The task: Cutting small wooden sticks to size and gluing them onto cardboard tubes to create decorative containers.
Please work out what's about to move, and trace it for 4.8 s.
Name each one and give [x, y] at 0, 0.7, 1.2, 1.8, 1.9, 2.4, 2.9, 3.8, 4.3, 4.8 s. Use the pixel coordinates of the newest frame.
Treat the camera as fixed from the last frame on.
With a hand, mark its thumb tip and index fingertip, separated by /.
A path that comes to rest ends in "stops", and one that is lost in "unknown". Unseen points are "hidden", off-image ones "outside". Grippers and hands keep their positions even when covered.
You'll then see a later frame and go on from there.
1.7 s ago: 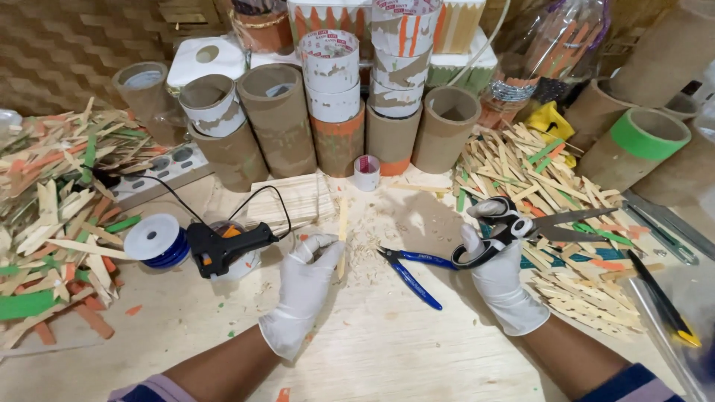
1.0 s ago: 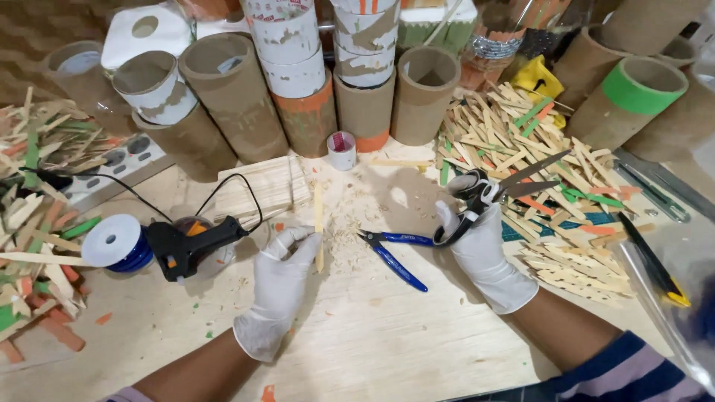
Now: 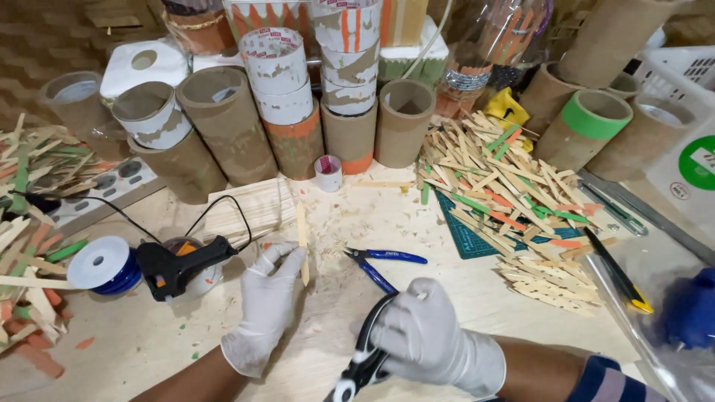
black and white scissors: [352, 382] [349, 382] [348, 380] [373, 290] [371, 293] [362, 290] stops
pointed wooden craft stick: [303, 241] [304, 244] [308, 245] [320, 271] [319, 271] [331, 274] [327, 284] [331, 300] stops
left hand: [303, 251]/[304, 246] [304, 254]/[304, 249] [307, 254]/[307, 248] [319, 283]/[318, 274] [319, 282]/[314, 268] [328, 284]/[329, 274] [320, 272]/[324, 268] [335, 289]/[333, 282] [326, 282]/[329, 279] [334, 292]/[330, 287]
right hand: [375, 338]/[359, 324] [379, 330]/[378, 332] [378, 329]/[376, 329] [373, 337]/[382, 326] [371, 340]/[385, 340] [366, 334]/[381, 340] [364, 333]/[380, 338] [368, 342]/[371, 328] [369, 337]/[378, 325] [370, 339]/[377, 328]

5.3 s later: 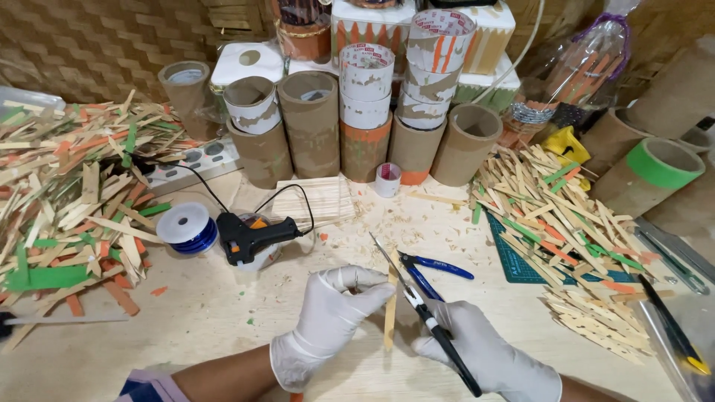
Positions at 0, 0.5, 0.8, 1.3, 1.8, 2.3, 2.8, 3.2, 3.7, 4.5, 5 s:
black and white scissors: [414, 300] [412, 298] [411, 296] [421, 285] [423, 245] [418, 280] [411, 292] [410, 291] [412, 292] [411, 287] [456, 249]
pointed wooden craft stick: [391, 301] [388, 296] [386, 291] [376, 275] [368, 259] [376, 272] [383, 293] [384, 295] [386, 297] [374, 281] [388, 273]
left hand: [393, 289]/[388, 284] [392, 285]/[389, 275] [386, 281]/[384, 274] [373, 260]/[372, 255] [364, 249]/[361, 246] [373, 260]/[375, 253] [383, 276]/[385, 269] [385, 279]/[385, 270] [386, 281]/[387, 275] [374, 268]/[375, 263] [377, 275]/[385, 267]
right hand: [418, 344]/[440, 337] [406, 334]/[426, 335] [418, 339]/[429, 337] [425, 327]/[431, 330] [416, 270]/[433, 293] [421, 312]/[424, 315] [425, 335]/[427, 333] [420, 335]/[426, 332] [414, 336]/[439, 336] [415, 331]/[425, 322] [426, 286]/[437, 266]

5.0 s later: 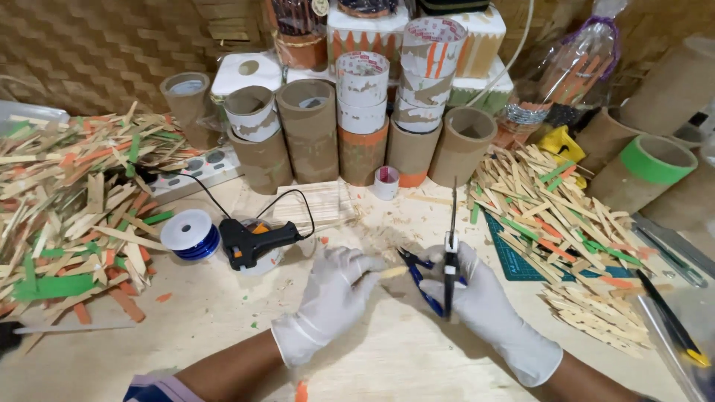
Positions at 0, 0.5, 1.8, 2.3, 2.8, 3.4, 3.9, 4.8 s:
black and white scissors: [451, 248] [441, 264] [450, 265] [458, 264] [449, 250] [431, 266] [463, 236] [434, 262]
pointed wooden craft stick: [385, 274] hidden [388, 253] [375, 226] [371, 214] [407, 200] [412, 183] [439, 207]
left hand: [374, 275]/[383, 268] [386, 270]/[405, 255] [389, 278]/[391, 283] [375, 260]/[367, 243] [376, 256]/[370, 249] [401, 252]/[395, 245] [408, 230]/[402, 221] [419, 252]/[417, 244]
right hand: [423, 285]/[433, 265] [421, 283]/[429, 276] [418, 293]/[428, 282] [435, 293]/[443, 282] [435, 286]/[450, 295] [429, 304]/[434, 320] [459, 263]/[453, 285] [431, 302]/[442, 298]

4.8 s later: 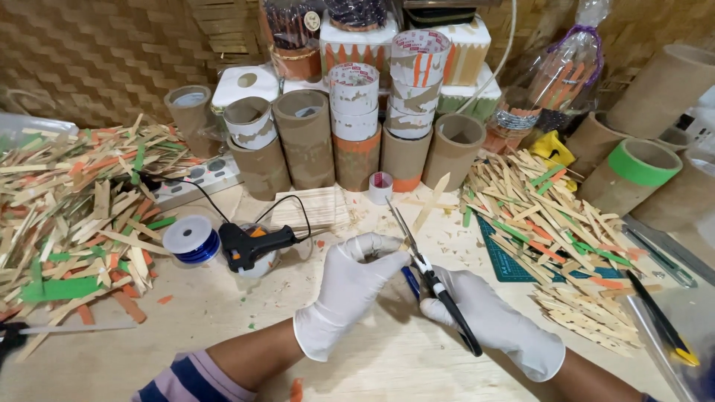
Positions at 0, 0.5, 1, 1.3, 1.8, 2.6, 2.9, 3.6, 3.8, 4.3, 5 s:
black and white scissors: [423, 266] [422, 268] [420, 271] [420, 272] [424, 274] [419, 271] [424, 267] [421, 270] [424, 273] [422, 271] [436, 253]
pointed wooden craft stick: [426, 212] [419, 212] [417, 215] [412, 216] [413, 217] [407, 209] [404, 205] [411, 216] [412, 216] [407, 225] [410, 232]
right hand: [420, 304]/[432, 300] [420, 308]/[430, 308] [420, 311]/[429, 305] [417, 311]/[427, 304] [424, 318]/[436, 306] [414, 312]/[420, 300] [423, 304]/[427, 302] [419, 309]/[424, 307] [423, 315]/[434, 308] [417, 311]/[429, 305] [432, 287]/[445, 291]

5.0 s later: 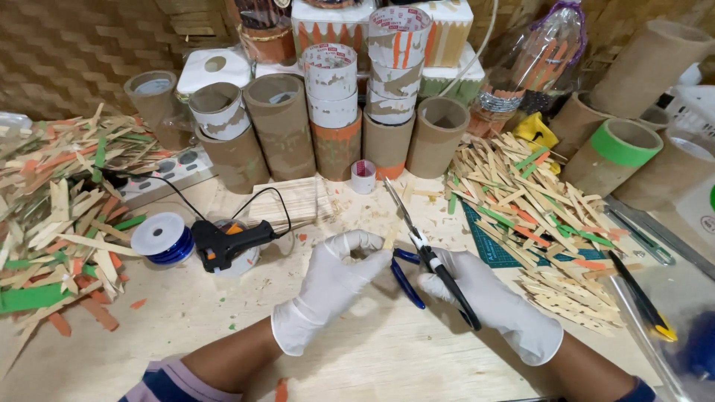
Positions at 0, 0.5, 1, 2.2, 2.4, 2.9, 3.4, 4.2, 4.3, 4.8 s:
black and white scissors: [421, 243] [405, 261] [405, 262] [404, 262] [410, 258] [403, 260] [402, 262] [421, 239] [432, 220] [419, 214]
pointed wooden craft stick: [393, 223] [385, 228] [384, 243] [367, 228] [376, 234] [381, 244] [383, 245] [350, 219] [345, 226] [369, 251]
left hand: [387, 254]/[387, 247] [383, 245]/[381, 240] [386, 252]/[384, 247] [368, 232]/[371, 229] [377, 238]/[375, 232] [384, 249]/[382, 242] [385, 250]/[384, 244] [355, 226]/[352, 219] [346, 231]/[344, 224] [371, 262]/[371, 247]
right hand: [417, 279]/[431, 282] [402, 298]/[411, 292] [401, 304]/[402, 291] [405, 299]/[408, 289] [406, 293]/[417, 289] [404, 302]/[410, 296] [401, 300]/[405, 301] [429, 276]/[440, 264] [435, 261]/[451, 246] [423, 245]/[433, 239]

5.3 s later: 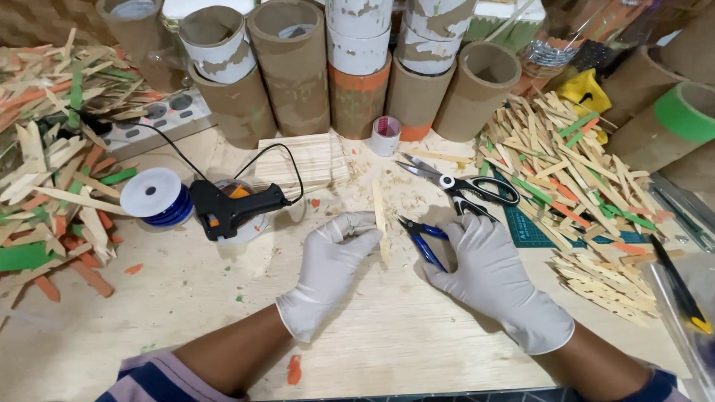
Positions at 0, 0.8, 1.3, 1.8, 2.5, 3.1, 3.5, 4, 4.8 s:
pointed wooden craft stick: [381, 222] [380, 222] [384, 228] [382, 227] [381, 227] [382, 228] [366, 212] [370, 219] [372, 216]
blue-handled flush cutters: [426, 238] [428, 256] [423, 259] [421, 261] [421, 263] [424, 265] [422, 271] [419, 280] [419, 264]
right hand: [429, 270]/[441, 227] [430, 263]/[418, 263] [434, 265]/[427, 271] [432, 263]/[430, 275] [429, 264]/[418, 266] [429, 264]/[423, 273] [422, 284]/[411, 254] [415, 305]/[400, 263] [415, 286]/[412, 257]

